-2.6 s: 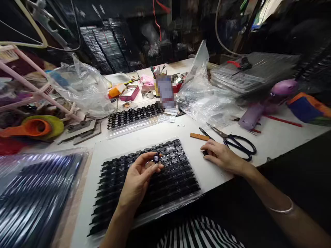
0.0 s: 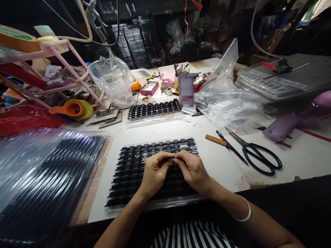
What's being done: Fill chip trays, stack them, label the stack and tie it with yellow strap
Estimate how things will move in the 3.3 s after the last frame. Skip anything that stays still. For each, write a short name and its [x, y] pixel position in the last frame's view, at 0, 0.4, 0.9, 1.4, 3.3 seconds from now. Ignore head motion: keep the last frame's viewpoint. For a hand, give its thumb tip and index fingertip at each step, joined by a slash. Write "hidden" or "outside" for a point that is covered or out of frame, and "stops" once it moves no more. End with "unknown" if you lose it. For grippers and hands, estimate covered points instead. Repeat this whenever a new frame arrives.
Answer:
small black chip: [170, 162] [175, 164] [174, 167] [175, 170] hidden
small black chip: [173, 162] [178, 163] [176, 166] [177, 169] hidden
left hand: [173, 162]/[177, 158] [176, 165]/[183, 160] [175, 168]/[182, 166] [175, 171]/[182, 170] [123, 161]/[121, 154]
right hand: [178, 159]/[176, 166] [181, 165]/[185, 170] [177, 166]/[188, 172] [178, 168]/[188, 175] [194, 135]/[204, 143]

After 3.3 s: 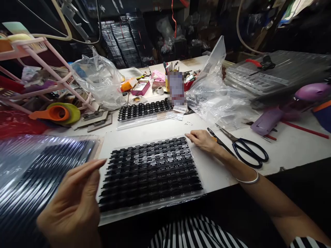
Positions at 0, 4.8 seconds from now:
clear tray filled with black chips: [150, 174] [149, 182]
right hand: [185, 133]/[195, 141] [190, 156]/[179, 154]

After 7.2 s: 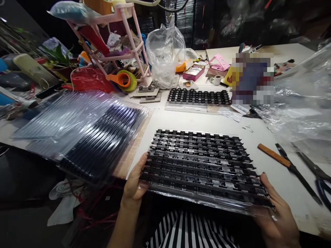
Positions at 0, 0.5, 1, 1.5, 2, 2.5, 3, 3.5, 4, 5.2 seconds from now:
clear tray filled with black chips: [201, 167] [200, 162] [198, 156] [198, 154] [198, 154] [198, 156] [199, 154] [203, 153] [201, 152] [206, 153]
left hand: [148, 156]/[152, 152] [146, 155]/[153, 149] [147, 164]/[144, 148] [150, 161]/[147, 144] [151, 160]/[146, 144] [150, 162]/[149, 146] [152, 161]/[150, 145] [155, 161]/[153, 146] [154, 160]/[153, 145] [156, 162]/[157, 148]
right hand: [257, 176]/[263, 173] [261, 172]/[253, 168] [262, 169]/[250, 156] [260, 168]/[251, 155] [263, 168]/[252, 154] [259, 169]/[246, 158] [269, 176]/[257, 161] [273, 177]/[263, 163] [273, 175]/[262, 162] [273, 177]/[258, 166]

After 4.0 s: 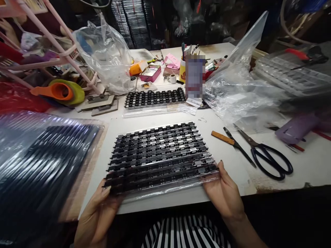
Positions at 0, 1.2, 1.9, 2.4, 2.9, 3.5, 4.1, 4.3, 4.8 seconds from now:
left hand: [109, 185]/[107, 167] [109, 188]/[110, 170] [97, 187]/[102, 180] [97, 185]/[102, 175] [98, 186]/[104, 172] [99, 185]/[103, 168] [98, 184]/[101, 167] [98, 185]/[101, 167] [115, 186]/[136, 174]
right hand: [220, 160]/[211, 150] [221, 162]/[211, 154] [214, 166]/[209, 154] [215, 167]/[210, 161] [215, 167]/[207, 156] [217, 167]/[207, 157] [217, 170]/[205, 168] [218, 170]/[205, 168] [217, 174]/[203, 172]

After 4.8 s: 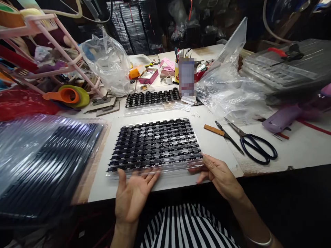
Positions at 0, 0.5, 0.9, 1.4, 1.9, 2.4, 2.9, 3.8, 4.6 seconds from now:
clear tray filled with black chips: [155, 146] [152, 147] [151, 147] [152, 148] [155, 146] [155, 146] [156, 146] [153, 150] [150, 151]
small black chip: hidden hidden [180, 155] [209, 149] stops
left hand: [118, 171]/[136, 162] [123, 169]/[140, 157] [123, 169]/[141, 157] [126, 168]/[138, 159] [130, 167]/[140, 156] [143, 170]/[143, 162] [143, 170]/[142, 169] [140, 173]/[140, 168] [120, 183]/[118, 171]
right hand: [204, 158]/[194, 158] [183, 157]/[180, 158] [179, 155]/[180, 157] [212, 150]/[211, 145] [206, 156]/[200, 144] [203, 159]/[198, 146] [202, 159]/[199, 148] [201, 164]/[201, 151] [202, 160]/[201, 149]

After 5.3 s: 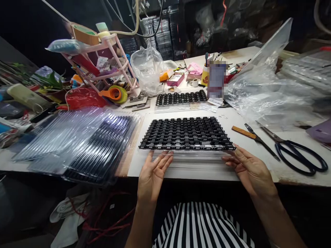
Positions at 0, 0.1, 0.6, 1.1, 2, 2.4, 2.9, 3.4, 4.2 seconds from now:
small black chip: [237, 148] [237, 148] [237, 148] [237, 148] [232, 149] [204, 165] [201, 162] [201, 162] [204, 163]
orange-handled knife: [247, 134] [247, 134] [247, 134] [247, 134] [247, 134] [247, 134] [243, 139] [215, 167] [212, 173]
right hand: [234, 151]/[231, 143] [235, 150]/[231, 143] [236, 150]/[231, 142] [236, 149]/[227, 141] [233, 153]/[230, 146] [230, 152]/[223, 144] [246, 144]/[241, 140] [222, 171]/[214, 167] [212, 177]/[210, 171]

